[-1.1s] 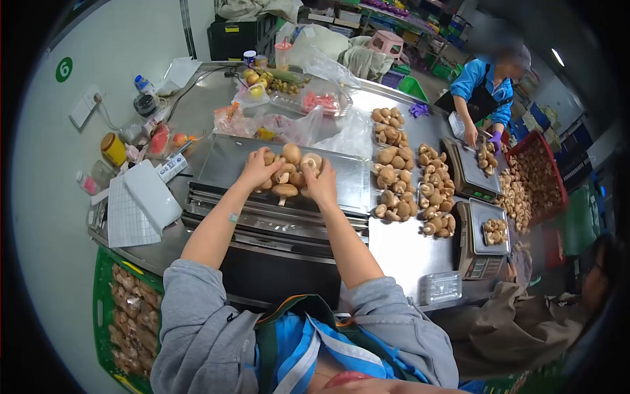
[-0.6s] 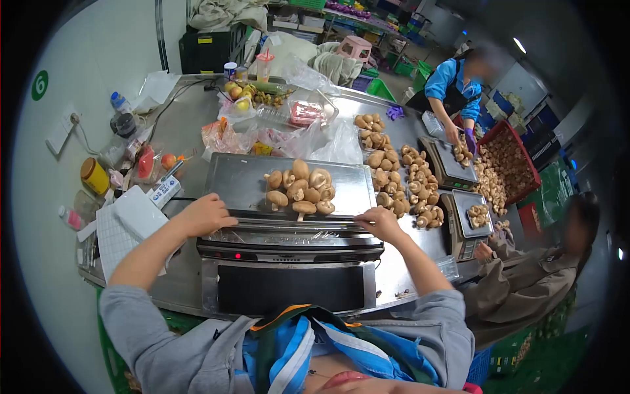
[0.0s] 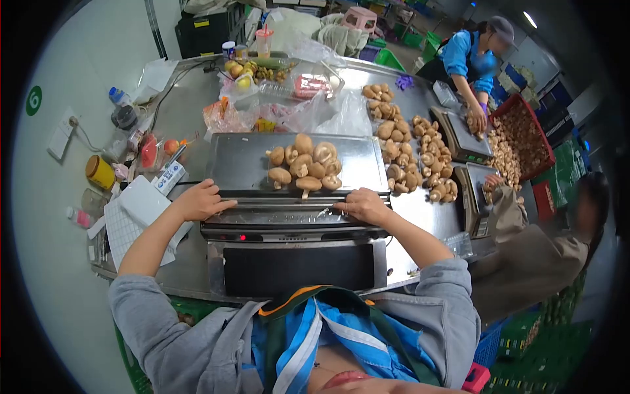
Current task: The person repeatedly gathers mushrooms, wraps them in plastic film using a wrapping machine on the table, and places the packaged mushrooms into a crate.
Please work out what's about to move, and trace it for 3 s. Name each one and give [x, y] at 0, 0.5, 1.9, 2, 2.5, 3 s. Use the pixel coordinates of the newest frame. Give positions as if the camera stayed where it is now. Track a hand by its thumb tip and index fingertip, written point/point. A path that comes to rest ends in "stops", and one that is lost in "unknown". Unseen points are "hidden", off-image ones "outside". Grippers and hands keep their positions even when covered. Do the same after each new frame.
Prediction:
tray of brown mushrooms: [304, 165] [304, 165] [302, 254] [299, 261] [296, 269] [301, 292]
clear plastic wrapping film: [286, 214] [304, 183] [301, 241] [298, 256] [296, 266] [300, 291]
left hand: [218, 207]/[233, 203] [195, 156]/[200, 154] [256, 235]/[266, 246] [259, 249]/[267, 262] [249, 276]/[249, 272] [231, 286]/[236, 298]
right hand: [348, 211]/[339, 207] [433, 177]/[422, 180] [343, 232]/[332, 240] [336, 247]/[326, 255] [346, 265]/[343, 267] [367, 270]/[367, 278]

